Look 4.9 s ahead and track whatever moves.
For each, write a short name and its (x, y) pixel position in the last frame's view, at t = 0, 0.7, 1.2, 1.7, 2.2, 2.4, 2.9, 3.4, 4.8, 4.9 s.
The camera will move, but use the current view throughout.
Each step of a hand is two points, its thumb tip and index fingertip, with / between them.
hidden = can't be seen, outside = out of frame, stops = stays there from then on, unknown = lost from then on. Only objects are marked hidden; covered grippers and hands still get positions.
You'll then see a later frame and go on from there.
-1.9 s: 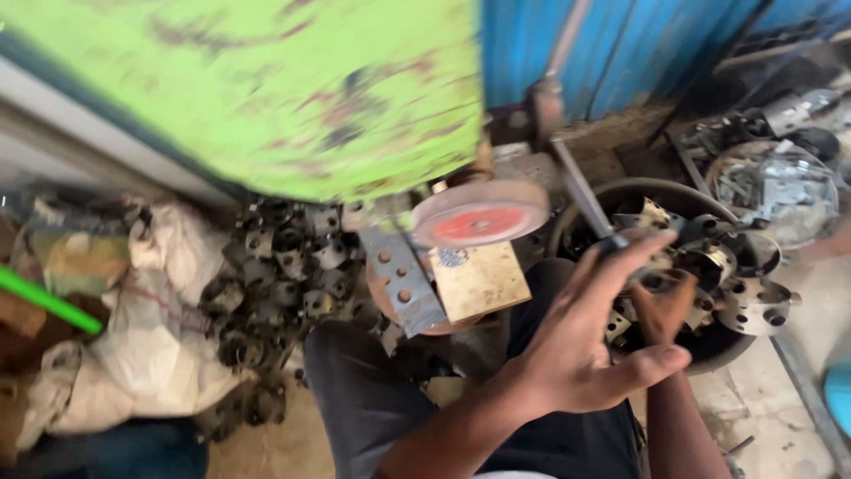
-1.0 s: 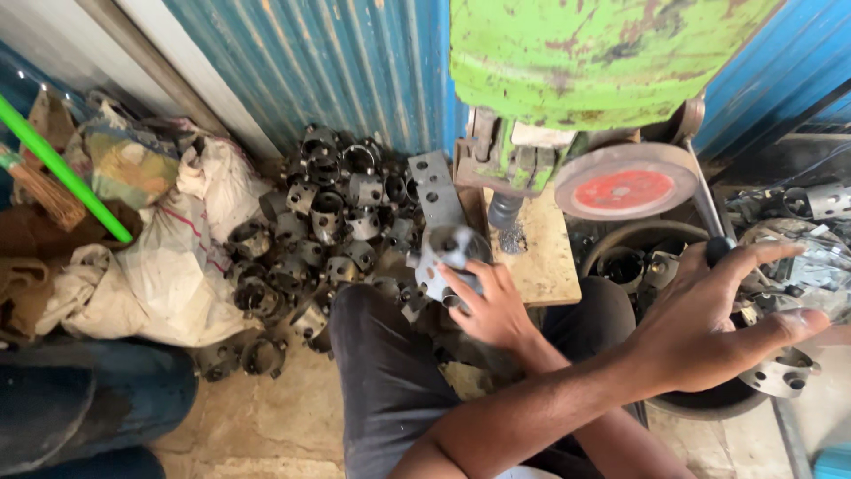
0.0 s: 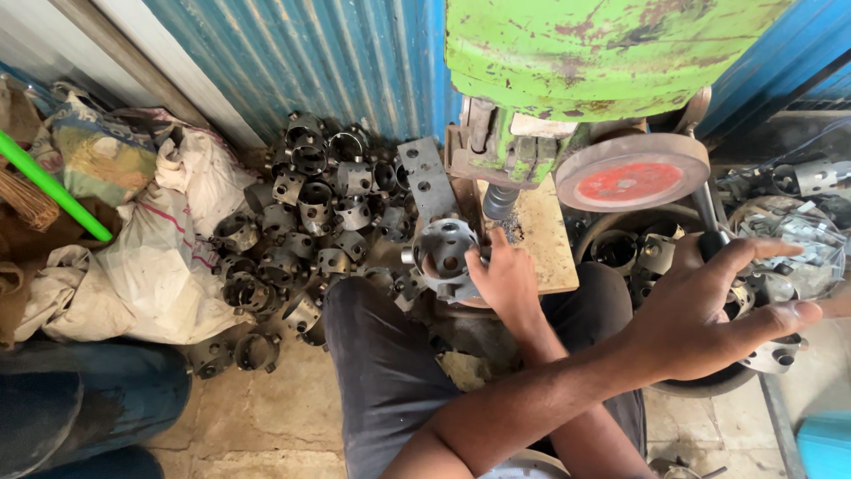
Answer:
steel collar ring with holes and studs: (447, 257) (456, 254) (460, 250) (457, 226) stops
drill press feed lever with black grips: (691, 133) (694, 129) (691, 117) (701, 114) (700, 117) (698, 119) (694, 122) stops
left hand: (805, 326)/(778, 263) (783, 343)/(759, 264) (480, 284)/(450, 211) (476, 256)/(447, 189) stops
right hand: (469, 245)/(487, 235) (774, 230)/(724, 201) (653, 153)/(650, 109) (673, 168)/(687, 147) (669, 165)/(687, 151) (666, 173)/(686, 148) (667, 164)/(677, 134) (637, 168)/(638, 148) (664, 180)/(643, 166) (665, 179)/(647, 163)

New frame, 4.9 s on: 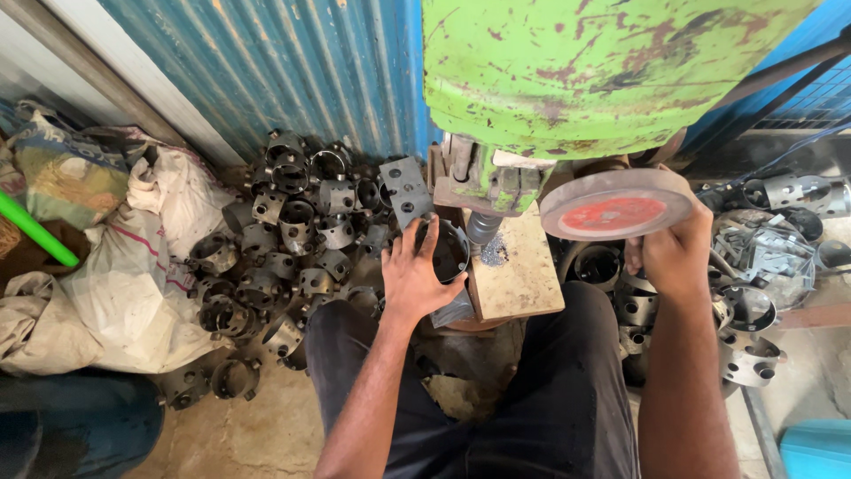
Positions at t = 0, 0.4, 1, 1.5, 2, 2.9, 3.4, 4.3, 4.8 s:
steel collar ring with holes and studs: (441, 250) (441, 250) (442, 252) (442, 253) (425, 243) (438, 249) stops
left hand: (461, 277)/(432, 216) (460, 277)/(433, 217) (459, 278)/(433, 217) (459, 279)/(432, 216) (456, 263)/(405, 214) (458, 279)/(420, 213) stops
right hand: (647, 205)/(629, 189) (640, 212)/(630, 186) (636, 209)/(624, 185) (624, 188)/(608, 194) (676, 183)/(672, 125) (657, 186)/(676, 128) (631, 194)/(639, 162) (645, 195)/(639, 166) (644, 200)/(633, 161)

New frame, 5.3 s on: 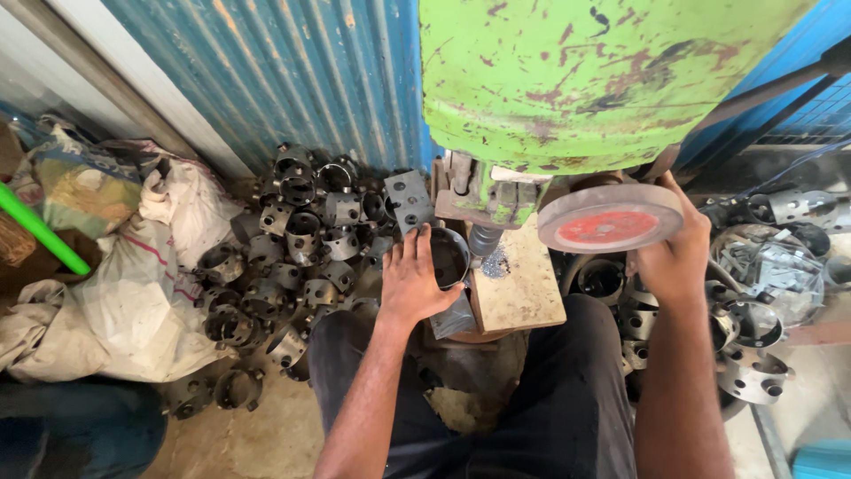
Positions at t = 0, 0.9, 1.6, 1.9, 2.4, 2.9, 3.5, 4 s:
steel collar ring with holes and studs: (443, 259) (442, 260) (441, 258) (442, 259) (440, 261) (423, 269) (423, 269) (439, 256)
left hand: (458, 288)/(422, 224) (458, 288)/(423, 225) (456, 287)/(423, 223) (455, 286)/(422, 223) (459, 313)/(456, 287) outside (527, 456)/(543, 440) (445, 297)/(434, 220)
right hand: (645, 215)/(633, 180) (638, 210)/(623, 190) (628, 205)/(625, 174) (649, 228)/(651, 168) (699, 179)/(740, 133) (686, 179)/(721, 135) (685, 202)/(708, 163) (673, 220)/(655, 200)

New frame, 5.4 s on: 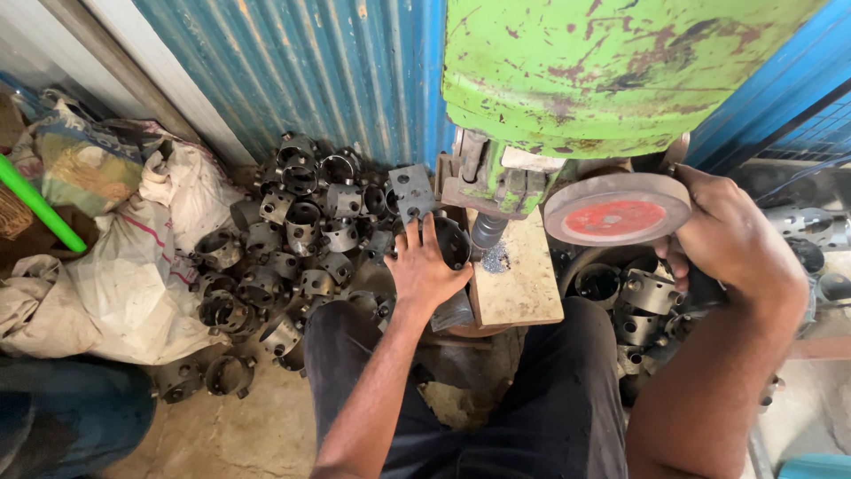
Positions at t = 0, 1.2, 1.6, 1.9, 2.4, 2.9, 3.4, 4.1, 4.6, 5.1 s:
drill press feed lever with black grips: (674, 157) (669, 161) (664, 157) (660, 153) (657, 149) (660, 149) (660, 150) (662, 161) (661, 162) (686, 150)
left hand: (470, 269)/(422, 214) (454, 280)/(428, 214) (456, 279)/(429, 212) (454, 277)/(437, 209) (453, 277)/(439, 211) (452, 278)/(439, 212) (451, 279)/(438, 212) (452, 277)/(440, 213) (452, 280)/(445, 216) (467, 271)/(424, 216)
right hand: (667, 213)/(650, 214) (638, 212)/(622, 202) (637, 219)/(626, 200) (625, 225)/(638, 181) (639, 217)/(636, 179) (622, 225)/(613, 192) (623, 229)/(614, 211) (625, 230)/(619, 208) (612, 214)/(610, 199) (794, 216)/(793, 179)

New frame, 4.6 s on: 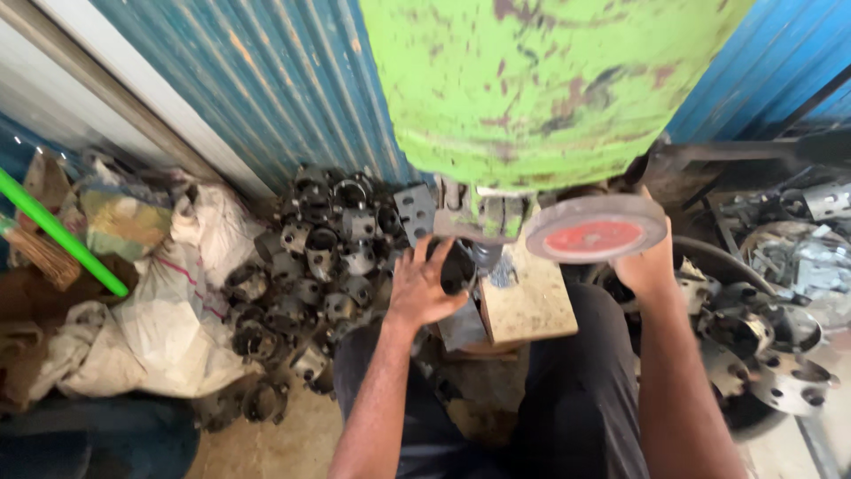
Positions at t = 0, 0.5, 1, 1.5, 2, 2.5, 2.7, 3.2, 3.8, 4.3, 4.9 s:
left hand: (462, 297)/(449, 235) (475, 288)/(429, 237) (472, 305)/(454, 237) stops
right hand: (614, 220)/(610, 205) (782, 220)/(782, 178) (809, 175)/(749, 180) (704, 238)/(693, 212) (652, 257)/(658, 228) (628, 233)/(608, 219) (639, 235)/(617, 230) (638, 232)/(619, 230) (638, 234)/(619, 232) (631, 228)/(614, 224) (728, 284)/(760, 230)

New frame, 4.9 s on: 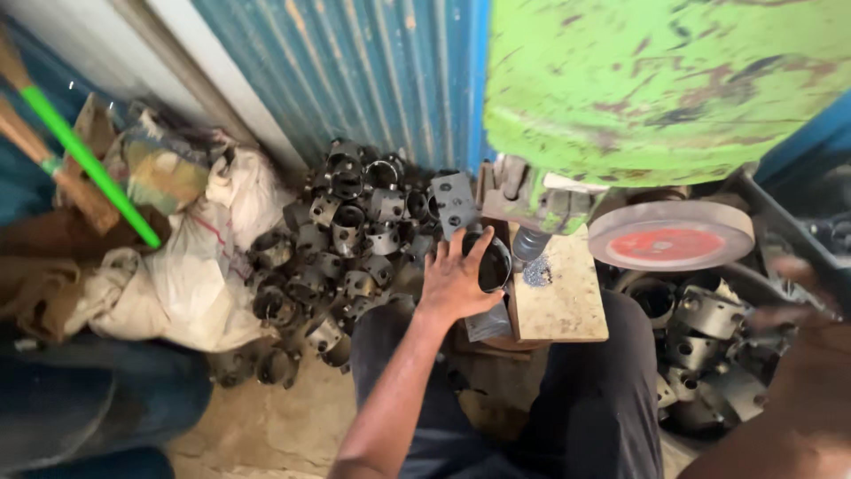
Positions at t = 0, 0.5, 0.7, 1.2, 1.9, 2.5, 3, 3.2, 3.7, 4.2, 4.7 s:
steel collar ring with holes and studs: (483, 262) (383, 256) hidden hidden hidden hidden hidden hidden hidden hidden hidden
steel collar ring with holes and studs: hidden hidden hidden (746, 394) (686, 392) (559, 370) (470, 309) (479, 291) (486, 309) (486, 309) (482, 299)
drill press feed lever with black grips: (745, 184) (747, 176) (751, 181) (732, 179) (738, 177) (739, 186) (736, 180) (736, 179) (736, 181) (736, 174) (730, 172)
left hand: (495, 296)/(486, 228) (415, 260)/(377, 242) (583, 374)/(575, 326) (750, 386)/(726, 287) (773, 437)/(785, 358) (844, 439)/(841, 353) (828, 429)/(818, 352) (825, 422)/(813, 348) (802, 420)/(794, 350) (769, 429)/(767, 345) (513, 332)/(490, 262)
right hand: (804, 314)/(847, 261) outside outside/(847, 275) (699, 412)/(720, 382) (668, 368)/(681, 354) (666, 356)/(596, 333) (496, 321)/(474, 312) (500, 299)/(485, 293) (533, 380)/(531, 348) (787, 243)/(737, 177) (706, 190)/(691, 173)

